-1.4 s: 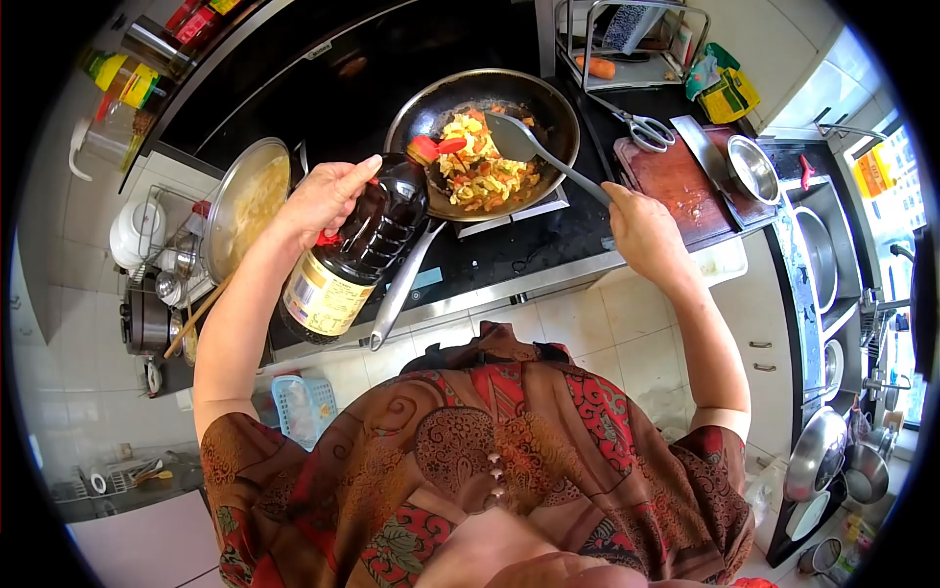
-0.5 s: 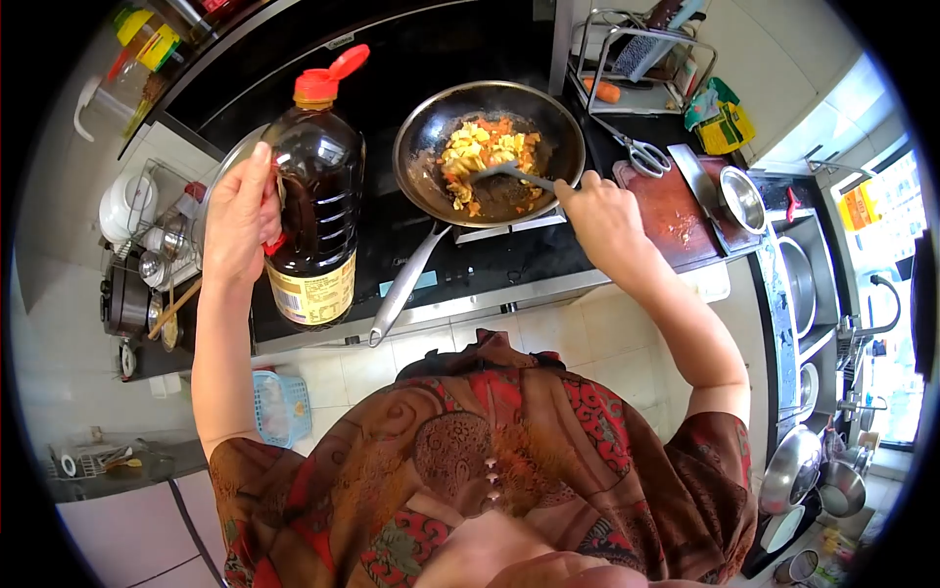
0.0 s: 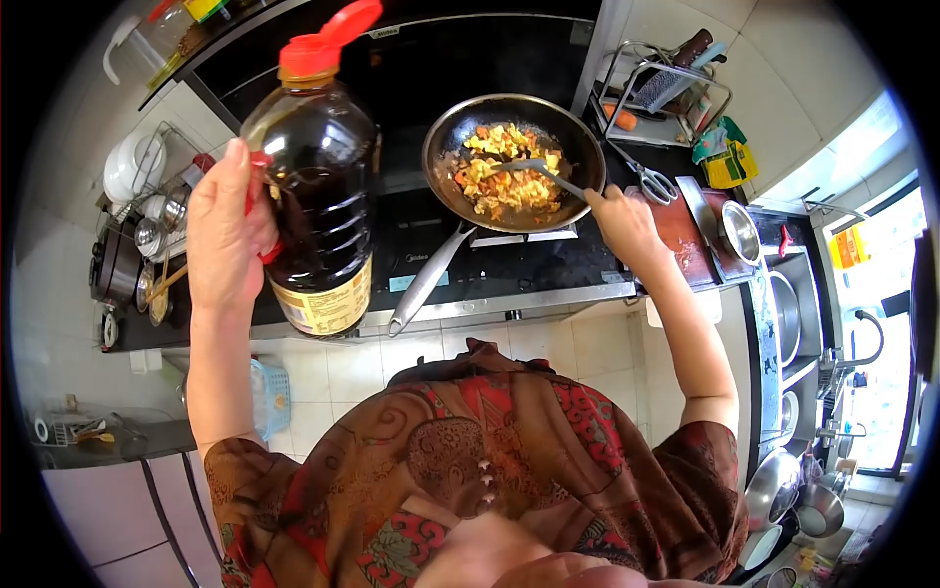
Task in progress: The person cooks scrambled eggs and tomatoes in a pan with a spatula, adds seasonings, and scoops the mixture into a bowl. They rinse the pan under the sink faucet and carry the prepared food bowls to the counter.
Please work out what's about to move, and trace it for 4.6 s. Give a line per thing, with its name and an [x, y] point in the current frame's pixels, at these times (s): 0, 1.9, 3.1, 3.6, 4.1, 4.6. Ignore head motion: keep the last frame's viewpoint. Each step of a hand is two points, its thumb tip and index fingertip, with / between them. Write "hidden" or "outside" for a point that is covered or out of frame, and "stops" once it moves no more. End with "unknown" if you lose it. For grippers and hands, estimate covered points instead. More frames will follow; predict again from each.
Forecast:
gray spatula: [549, 175] [553, 186] [543, 136] [529, 213] [541, 195] [551, 158]
right hand: [601, 216]/[593, 200] [598, 229]/[595, 199] [566, 161]/[572, 158] [562, 236]/[559, 227] [577, 217]/[574, 217] [568, 178]/[568, 186]

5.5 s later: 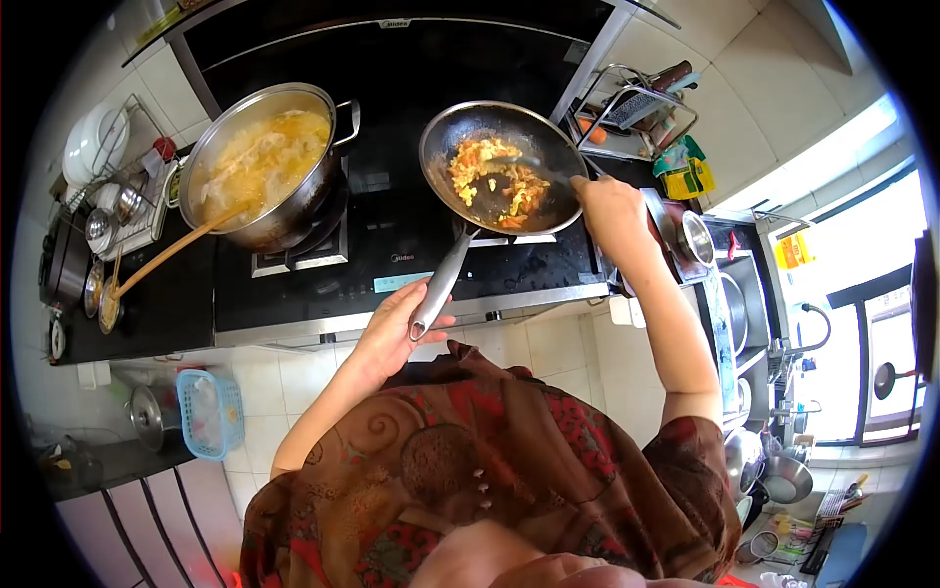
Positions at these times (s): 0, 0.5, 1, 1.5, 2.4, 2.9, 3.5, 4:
gray spatula: [543, 172] [536, 198] [549, 209] [534, 191] stops
pair of long wooden chopsticks: [176, 247] [176, 247] [176, 247] [176, 247] [191, 179] [211, 125] [328, 120] [281, 209]
left hand: [420, 284]/[439, 282] [423, 277]/[448, 282] [407, 298]/[425, 300] [296, 354]/[310, 352] [154, 280]/[131, 244] [224, 367]/[223, 348] [209, 401]/[210, 389] [222, 374]/[231, 367]
right hand: [594, 199]/[585, 190] [589, 235]/[575, 219] [605, 240]/[607, 221] [495, 373]/[490, 365] [179, 241]/[181, 229] [180, 84]/[215, 86] [349, 69]/[346, 86] [301, 194]/[300, 192]

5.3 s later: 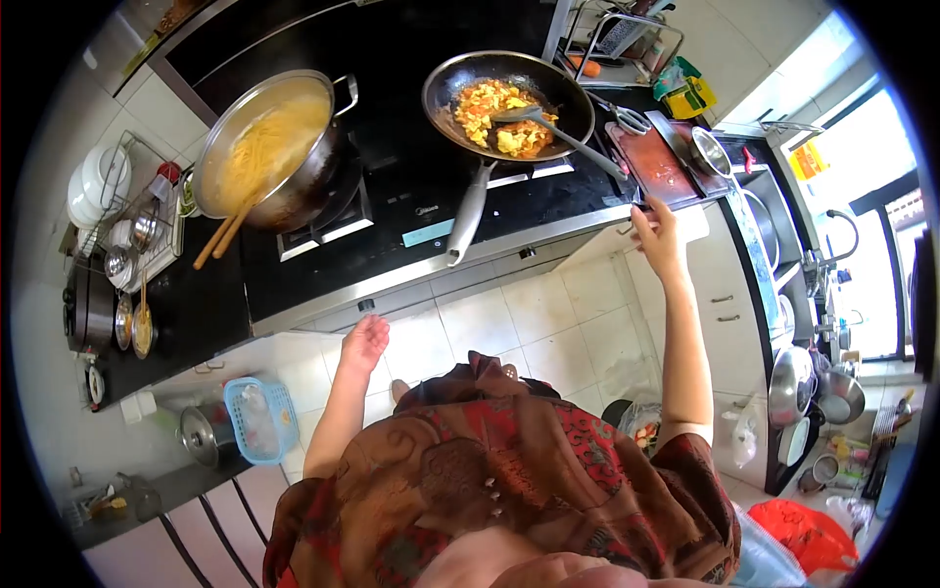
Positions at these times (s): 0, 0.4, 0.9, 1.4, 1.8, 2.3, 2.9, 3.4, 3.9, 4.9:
gray spatula: [566, 138] [552, 123] [560, 85] [543, 87] [540, 101] [564, 149] stops
small stainless steel bowl: [709, 151] [709, 151] [709, 151] [709, 151] [709, 151] [709, 151] [709, 151] [723, 162] [774, 193] [794, 221]
metal faucet lever: hidden hidden hidden hidden hidden hidden hidden hidden [838, 243] [811, 249]
left hand: [369, 314]/[377, 317] [407, 242]/[439, 244] [455, 222]/[471, 224] [446, 217]/[471, 222] [519, 257]/[520, 265] [531, 252]/[533, 252] [532, 257]/[523, 262] [678, 202]/[671, 205] [764, 182]/[759, 188] [784, 206]/[783, 208]
right hand: [632, 211]/[639, 202] [598, 150]/[589, 143] [610, 106]/[609, 105] [590, 93]/[585, 90] [610, 109]/[593, 100] [640, 199]/[646, 185] [723, 179]/[712, 185] [731, 187]/[726, 183] [789, 218]/[780, 218] [808, 246]/[806, 252]

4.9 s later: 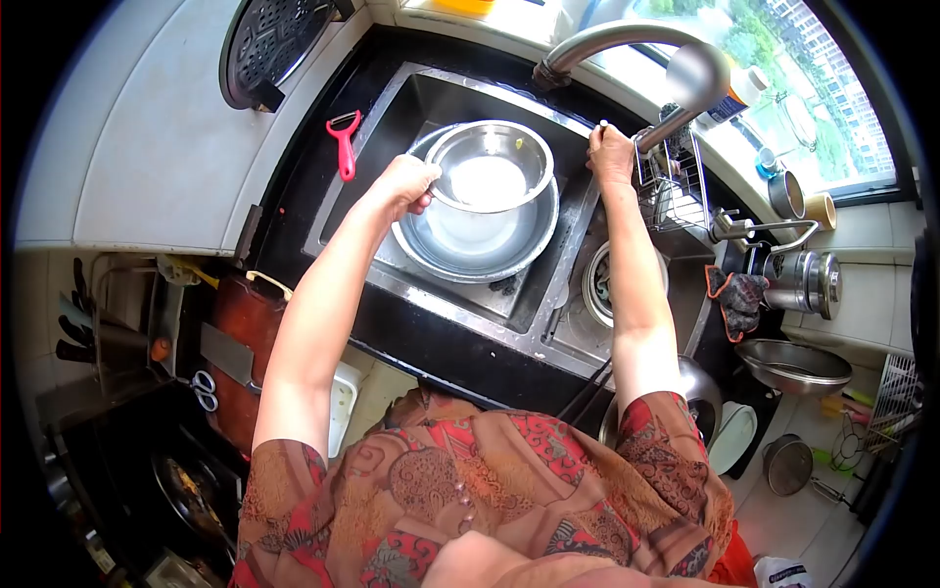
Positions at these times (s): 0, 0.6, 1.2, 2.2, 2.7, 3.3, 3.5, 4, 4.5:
small stainless steel bowl: [489, 166] [470, 158] [520, 168] [515, 136] [425, 186] [292, 318] [355, 302] [426, 289] [395, 327]
left hand: [437, 172]/[434, 187] [444, 145]/[435, 149] [483, 162]/[482, 170] [492, 167]/[504, 176] [414, 179]/[419, 151] [247, 343]/[227, 331] [244, 393]/[226, 380] [287, 463]/[274, 450] [311, 525]/[295, 501]
right hand: [595, 123]/[599, 135] [556, 148]/[574, 147] [565, 156]/[570, 153] [543, 143]/[557, 146] [597, 144]/[597, 131] [340, 289]/[301, 260] [417, 282]/[405, 254] [482, 252]/[454, 227] [435, 327]/[442, 298]

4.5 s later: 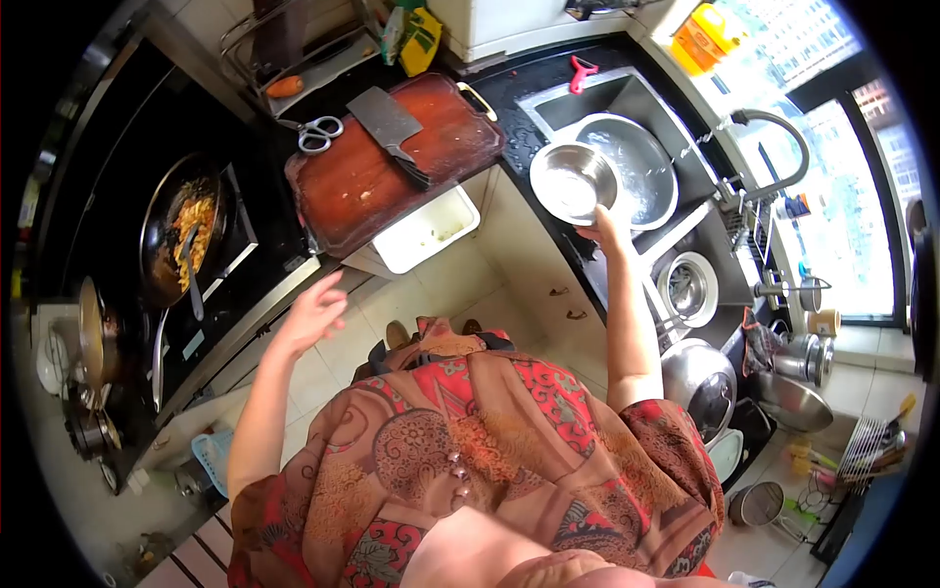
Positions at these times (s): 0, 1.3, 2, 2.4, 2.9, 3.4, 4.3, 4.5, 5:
frying pan with gray handle: [184, 231] [176, 232] [330, 128] [487, 104] [539, 100] [556, 107] [573, 102] [578, 102] [561, 94]
gray spatula: [192, 272] [169, 266] [336, 97] [514, 101] [626, 142] [651, 201] [644, 177] [639, 198] [666, 203]
small stainless steel bowl: [574, 182] hidden hidden [607, 210] stops
left hand: [343, 305]/[338, 276] [164, 350]/[167, 347] [256, 352]/[259, 342] [408, 313]/[410, 304] [493, 295]/[491, 284] [510, 294]/[507, 282] [516, 280]/[515, 270] [517, 286]/[515, 276] [503, 293]/[499, 278]
right hand: [595, 205]/[601, 196] [172, 270]/[167, 257] [410, 147]/[395, 120] [606, 164]/[587, 135] [670, 196]/[659, 175] [687, 250]/[677, 229] [692, 238]/[689, 215] [692, 246]/[683, 226] [714, 260]/[707, 240]

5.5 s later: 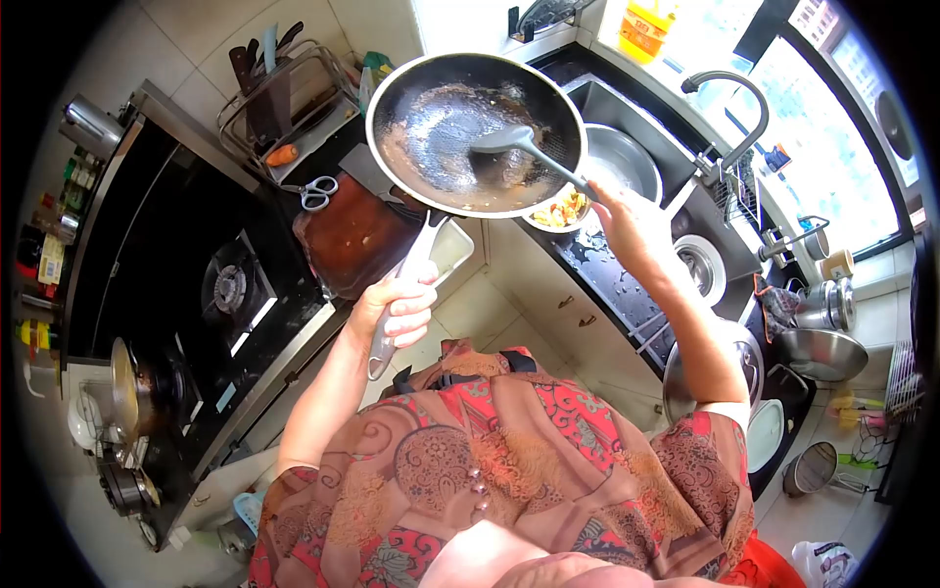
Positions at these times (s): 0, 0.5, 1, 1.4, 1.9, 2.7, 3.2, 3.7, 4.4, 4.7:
frying pan with gray handle: [476, 135] [557, 112] [584, 98] [578, 92] [582, 103] [591, 105] [585, 86] [548, 85] [215, 307] [195, 355]
gray spatula: [543, 159] [608, 159] [627, 129] [619, 119] [629, 136] [621, 139] [616, 112] [586, 100] [275, 268] [221, 320]
metal faucet lever: [705, 153] [705, 153] [688, 144] [678, 140] [662, 107] [672, 132] [677, 142] [687, 135] hidden hidden
left hand: [419, 287]/[420, 281] [460, 227]/[465, 223] [515, 173]/[516, 174] [508, 165]/[511, 166] [522, 174]/[524, 174] [526, 188]/[527, 185] [544, 167]/[543, 165] [512, 179]/[513, 181] [237, 403]/[240, 398] [219, 419]/[217, 418]
right hand: [598, 209]/[596, 190] [703, 186]/[699, 196] [686, 136]/[686, 146] [674, 137]/[682, 146] [668, 177]/[665, 159] [658, 183]/[661, 176] [685, 141]/[677, 125] [679, 129]/[682, 121] [303, 282]/[286, 260] [237, 326]/[223, 311]

